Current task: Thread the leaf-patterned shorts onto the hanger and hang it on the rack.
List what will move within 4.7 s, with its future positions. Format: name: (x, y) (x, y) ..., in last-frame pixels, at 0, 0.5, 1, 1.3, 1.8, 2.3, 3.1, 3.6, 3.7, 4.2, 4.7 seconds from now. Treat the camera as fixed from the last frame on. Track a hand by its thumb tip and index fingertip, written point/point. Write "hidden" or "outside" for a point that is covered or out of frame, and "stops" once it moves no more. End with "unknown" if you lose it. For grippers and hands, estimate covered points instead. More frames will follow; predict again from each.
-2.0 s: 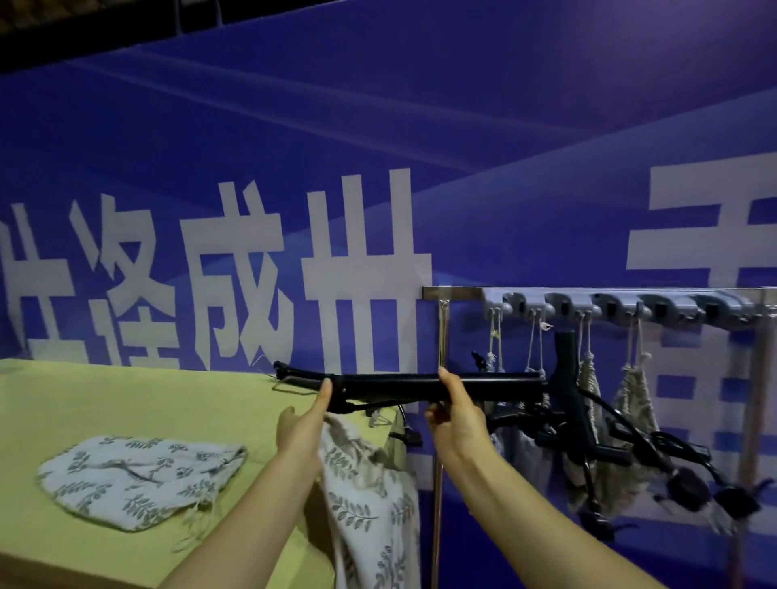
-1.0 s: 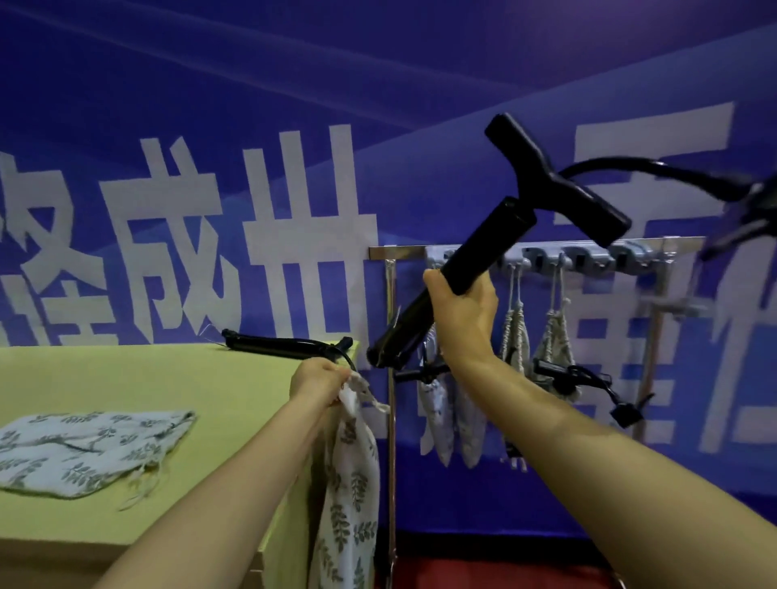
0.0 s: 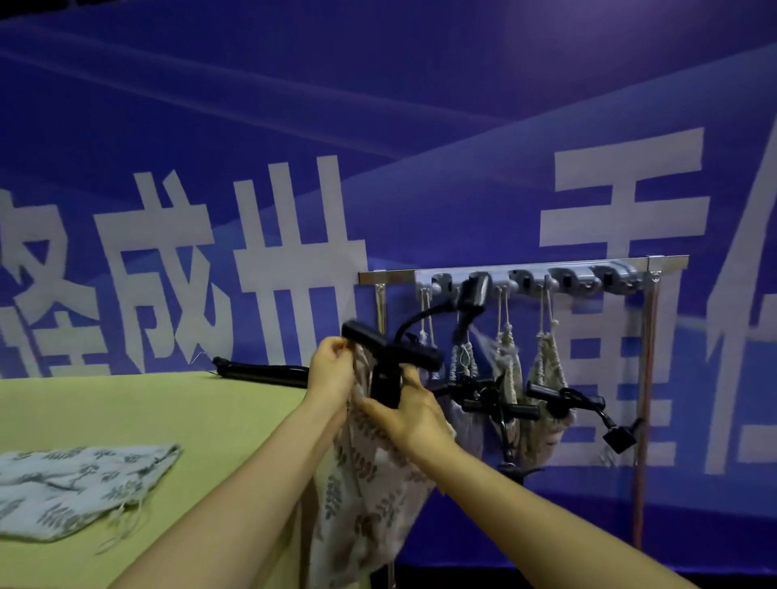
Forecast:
leaf-patterned drawstring cloth bag: (364, 492) (353, 496) (378, 459) (417, 447) (473, 487) (572, 503) (716, 490) (685, 378) (671, 371) (605, 366) (611, 367)
black T-handle hand pump: (387, 383) (364, 456) (382, 508) (419, 507) (500, 538) (647, 564) (612, 531) hidden hidden hidden hidden
left hand: (346, 345)/(358, 347) (338, 355)/(349, 361) (373, 362)/(381, 373) (408, 356)/(417, 366) (467, 370)/(479, 377) (570, 370)/(590, 377) (650, 363)/(682, 370) (637, 322)/(656, 325) (624, 311)/(639, 314) (561, 292)/(573, 301) (562, 304)/(572, 311)
right hand: (357, 391)/(383, 372) (364, 465)/(350, 445) (371, 398)/(393, 378) (430, 375)/(425, 391) (469, 406)/(480, 408) (572, 360)/(581, 358) (647, 331)/(643, 333) (635, 293)/(622, 294) (626, 283)/(615, 284) (597, 268)/(585, 268) (597, 288)/(590, 287)

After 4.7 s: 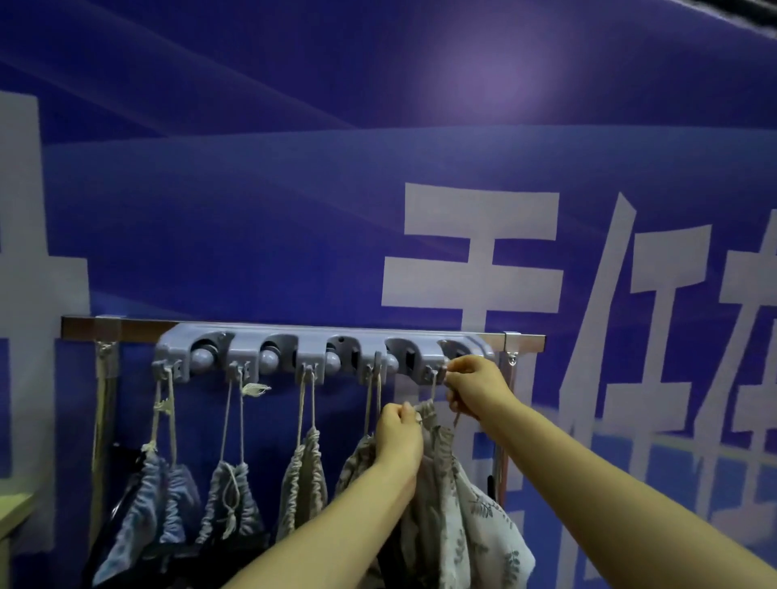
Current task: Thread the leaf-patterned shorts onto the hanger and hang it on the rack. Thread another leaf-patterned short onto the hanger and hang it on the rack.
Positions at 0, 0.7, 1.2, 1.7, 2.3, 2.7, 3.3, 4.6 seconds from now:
leaf-patterned drawstring cloth bag: (459, 516) (454, 553) stops
left hand: (402, 398)/(414, 410) outside unknown
right hand: (448, 377)/(439, 376) (144, 397)/(141, 459) unknown

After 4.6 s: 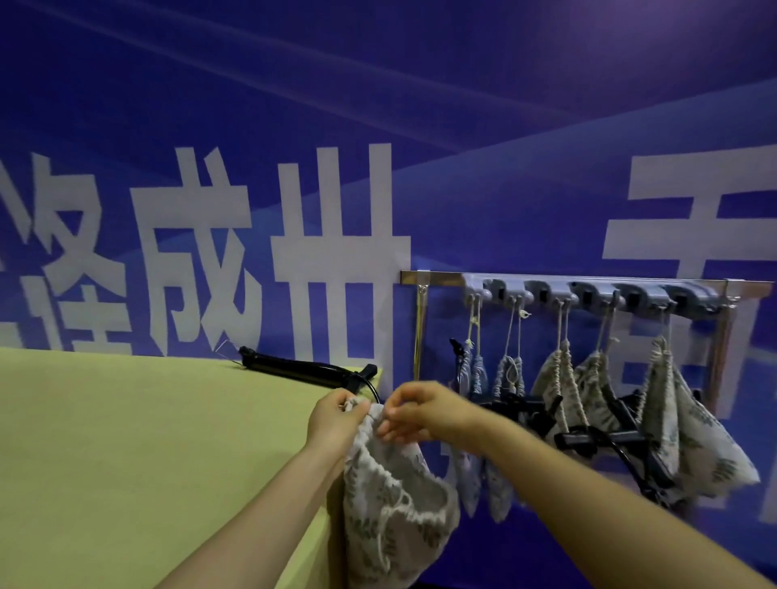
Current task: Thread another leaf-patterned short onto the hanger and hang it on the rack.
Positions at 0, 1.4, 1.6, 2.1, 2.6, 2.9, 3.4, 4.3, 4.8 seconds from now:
second leaf-patterned drawstring cloth bag: (395, 504) (393, 509) (395, 510) (382, 496) (357, 481) (362, 477) (361, 476) (357, 476) (372, 489)
black hand pump with wire foot loop: (306, 370) (307, 370) (307, 371) (304, 383) (290, 401) (298, 390) (375, 376) (415, 363) (411, 360)
left hand: (364, 400)/(361, 411) (332, 396)/(322, 413) (333, 397)/(327, 414) (324, 385)/(327, 410) (297, 370)/(313, 412) (311, 361)/(324, 396) (326, 362)/(319, 408) (302, 369)/(352, 399) (346, 355)/(361, 390)
right hand: (388, 414)/(386, 418) (334, 381)/(346, 377) (342, 383)/(350, 376) (359, 384)/(372, 388) (394, 381)/(393, 361) (362, 383)/(363, 395) (397, 351)/(399, 366) (448, 336)/(448, 354) (437, 335)/(437, 355)

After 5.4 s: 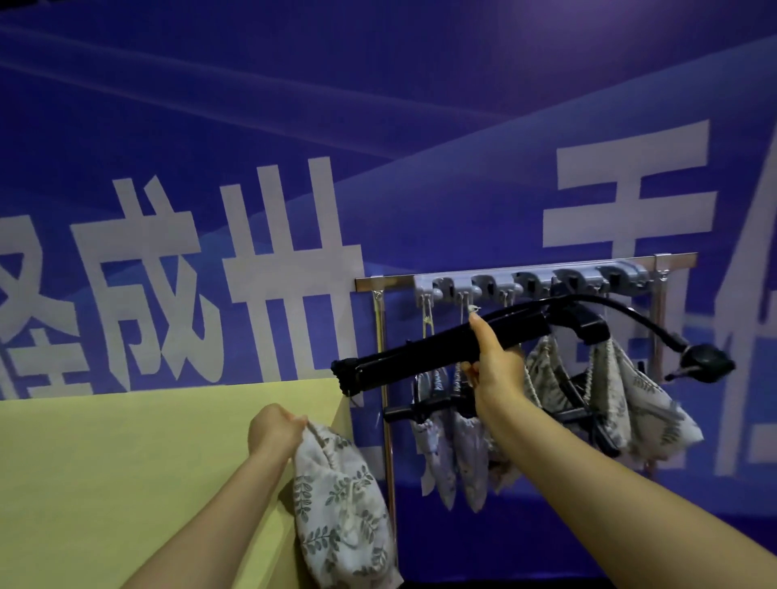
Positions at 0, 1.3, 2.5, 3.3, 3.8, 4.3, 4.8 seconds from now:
second leaf-patterned drawstring cloth bag: (342, 510) (394, 469) (370, 475) (362, 475) (381, 478) (393, 471) (515, 497)
black hand pump with wire foot loop: (449, 346) (409, 382) (382, 388) (383, 387) (394, 386) (397, 384) (511, 396)
left hand: (302, 413)/(296, 432) (371, 347)/(372, 363) (322, 358)/(336, 371) (325, 353)/(340, 366) (334, 357)/(348, 375) (341, 364)/(349, 372) (437, 373)/(444, 391)
right hand: (470, 316)/(473, 330) (379, 379)/(387, 378) (401, 439)/(403, 442) (395, 444)/(415, 500) (452, 404)/(446, 424) (492, 379)/(478, 386) (609, 331)/(580, 351)

